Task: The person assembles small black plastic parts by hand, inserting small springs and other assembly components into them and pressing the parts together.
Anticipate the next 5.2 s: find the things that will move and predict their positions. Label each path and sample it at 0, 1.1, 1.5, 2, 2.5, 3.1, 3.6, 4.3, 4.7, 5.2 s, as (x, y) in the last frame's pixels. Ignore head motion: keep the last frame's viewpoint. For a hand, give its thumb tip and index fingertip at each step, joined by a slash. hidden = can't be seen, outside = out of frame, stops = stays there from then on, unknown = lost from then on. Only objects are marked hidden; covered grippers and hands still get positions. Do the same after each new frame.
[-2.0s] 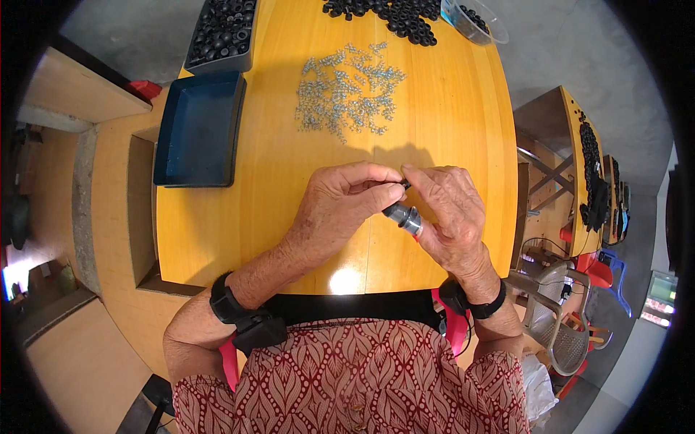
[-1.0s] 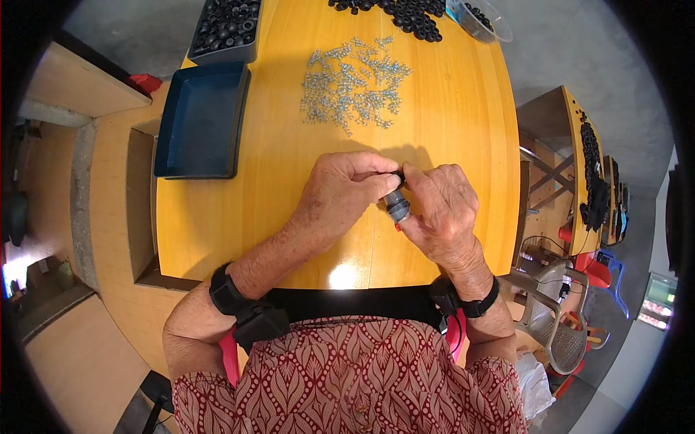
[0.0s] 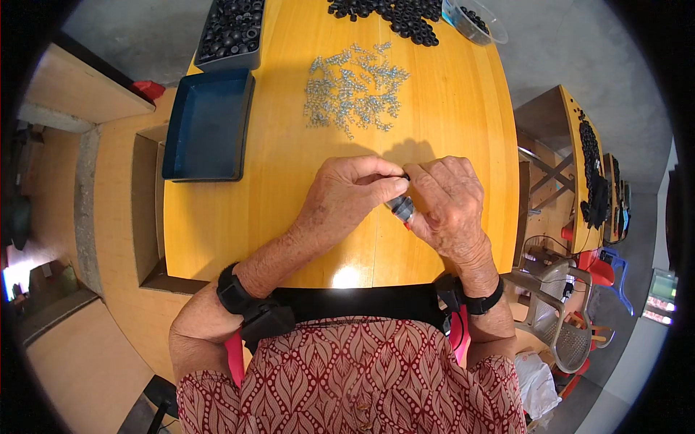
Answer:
black plastic ring assembly: (405, 178) (401, 190) (411, 186) (409, 186) (415, 189) (262, 130) hidden hidden hidden hidden
small round black plastic part: hidden hidden hidden hidden hidden outside outside outside (297, 38) (359, 145)
left hand: (396, 182)/(397, 177) (396, 195)/(392, 194) (390, 169)/(396, 174) (391, 181)/(399, 176) (392, 187)/(402, 184) (250, 145)/(258, 130) (136, 186)/(132, 177) (149, 166)/(152, 156) (241, 143)/(251, 125) (349, 147)/(354, 137)
right hand: (401, 199)/(411, 172) (401, 207)/(417, 200) (409, 198)/(425, 189) (414, 199)/(429, 193) (421, 203)/(437, 194) (400, 174)/(408, 151) (420, 52)/(415, 32) outside (336, 59)/(324, 39) (385, 174)/(374, 149)

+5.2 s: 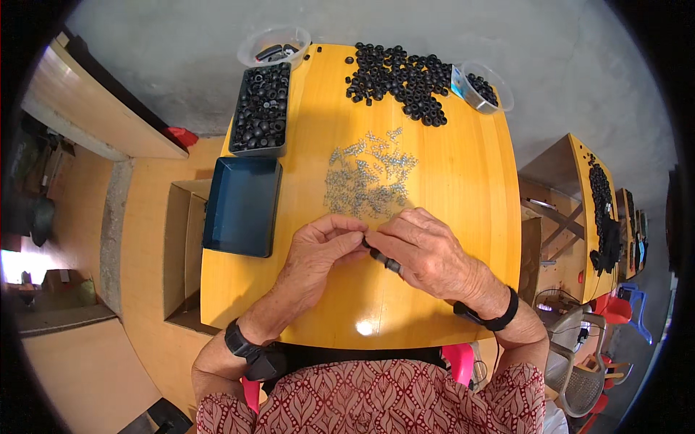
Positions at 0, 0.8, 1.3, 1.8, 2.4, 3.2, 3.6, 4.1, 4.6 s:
left hand: (361, 235)/(366, 224) (360, 234)/(365, 224) (360, 233)/(367, 224) (360, 236)/(366, 227) (371, 240)/(374, 222) (380, 251)/(387, 232) (380, 253)/(384, 233) (370, 246)/(372, 229) (370, 253)/(373, 236)
right hand: (390, 258)/(380, 239) (420, 123)/(413, 113) (431, 107)/(426, 96) (417, 118)/(418, 111) (399, 232)/(396, 219) (400, 255)/(396, 236) (407, 265)/(396, 243) (368, 68)/(359, 55) (327, 59)/(327, 51)

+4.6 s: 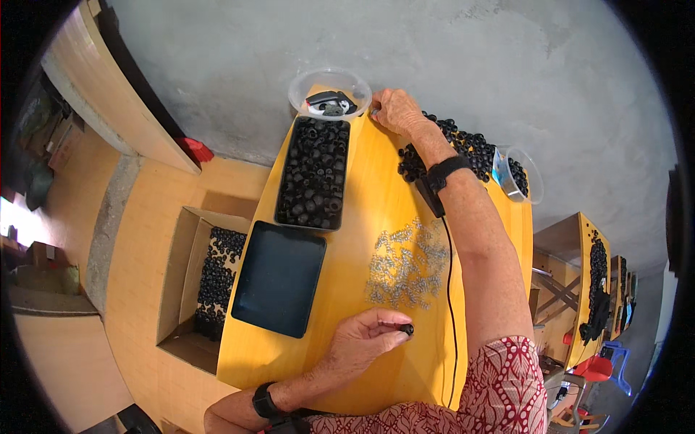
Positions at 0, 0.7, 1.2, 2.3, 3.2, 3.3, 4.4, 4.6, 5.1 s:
small round black plastic part: (406, 330) (420, 326) (428, 337) (424, 337) (422, 351) (422, 353) (427, 348) (428, 349) (429, 356)
small black plastic cap: (376, 105) (438, 332) (433, 338) (428, 337) (430, 345) (431, 346) (442, 353) stops
left hand: (402, 338)/(406, 322) (414, 327)/(419, 314) (420, 337)/(424, 325) (417, 337)/(422, 325) (420, 338)/(426, 334) (420, 339)/(426, 336) (422, 356)/(429, 337) (424, 358)/(431, 341) (424, 356)/(433, 346)
right hand: (375, 115)/(376, 106) (446, 336)/(446, 325) (438, 350)/(442, 333) (432, 347)/(437, 337) (435, 356)/(439, 343) (438, 357)/(441, 344) (443, 358)/(450, 352) (443, 360)/(449, 352) (438, 364)/(447, 354)

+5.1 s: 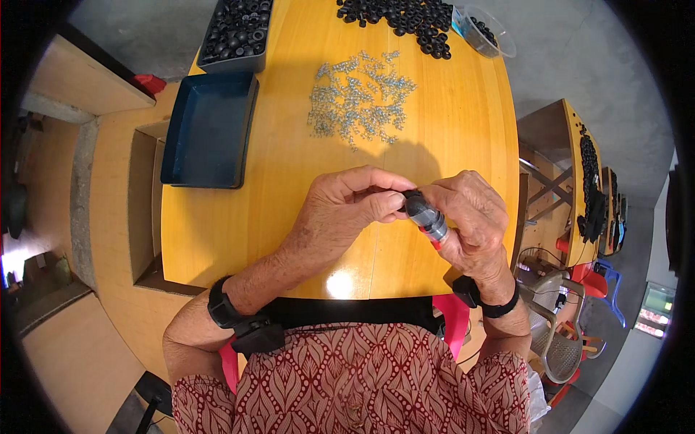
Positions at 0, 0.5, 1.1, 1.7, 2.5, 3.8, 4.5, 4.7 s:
small round black plastic part: (403, 202) (402, 207) (405, 213) (404, 196) (401, 197) (392, 192) stops
small black plastic cap: (413, 195) (411, 196) (413, 203) (425, 194) (414, 198) (399, 189) stops
left hand: (396, 199)/(407, 188) (398, 197)/(408, 191) (400, 203)/(407, 195) (397, 208)/(404, 181) (394, 209)/(404, 172) (392, 198)/(395, 190) stops
right hand: (418, 212)/(426, 193) (419, 214)/(427, 189) (426, 220)/(423, 192) (436, 211)/(441, 187) (437, 218)/(428, 191) (403, 213)/(408, 179) (406, 216)/(412, 183) (405, 218)/(408, 182)

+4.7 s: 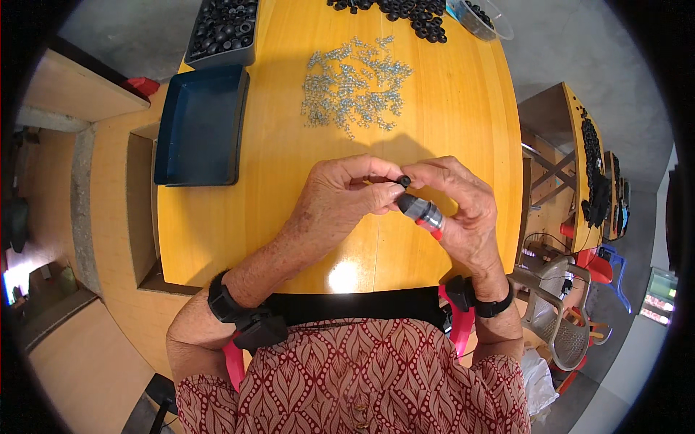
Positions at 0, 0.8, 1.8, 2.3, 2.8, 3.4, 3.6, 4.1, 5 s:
small black plastic cap: (404, 181) (403, 182) (415, 180) (415, 183) (423, 182) (421, 181) (420, 184) (410, 183) (410, 183)
left hand: (394, 190)/(400, 178) (393, 185)/(397, 176) (393, 176)/(403, 181) (396, 188)/(404, 179) stops
right hand: (407, 207)/(409, 169) (416, 201)/(410, 175) (422, 198)/(419, 178) (422, 200)/(423, 181) (426, 195)/(432, 179) (430, 198)/(427, 177) (429, 199)/(426, 178) (428, 199)/(422, 176) (422, 201)/(420, 175)

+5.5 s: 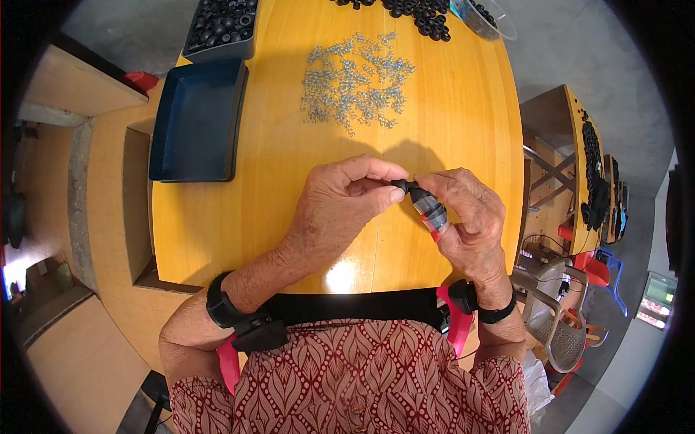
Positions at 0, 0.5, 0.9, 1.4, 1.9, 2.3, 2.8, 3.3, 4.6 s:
small round black plastic part: (400, 187) (401, 186) (403, 186) (402, 184) (395, 185) (395, 184) (388, 176) (391, 171) (402, 178)
small black plastic cap: (413, 186) (416, 182) (423, 178) (417, 182) (403, 184) (401, 183) (400, 177) (398, 171) (409, 178)
right hand: (429, 205)/(424, 181) (433, 199)/(427, 178) (435, 194)/(433, 174) (434, 200)/(427, 178) (417, 210)/(415, 178) (405, 212)/(409, 179) (403, 205)/(405, 170) (404, 197)/(408, 171) (410, 200)/(419, 169)

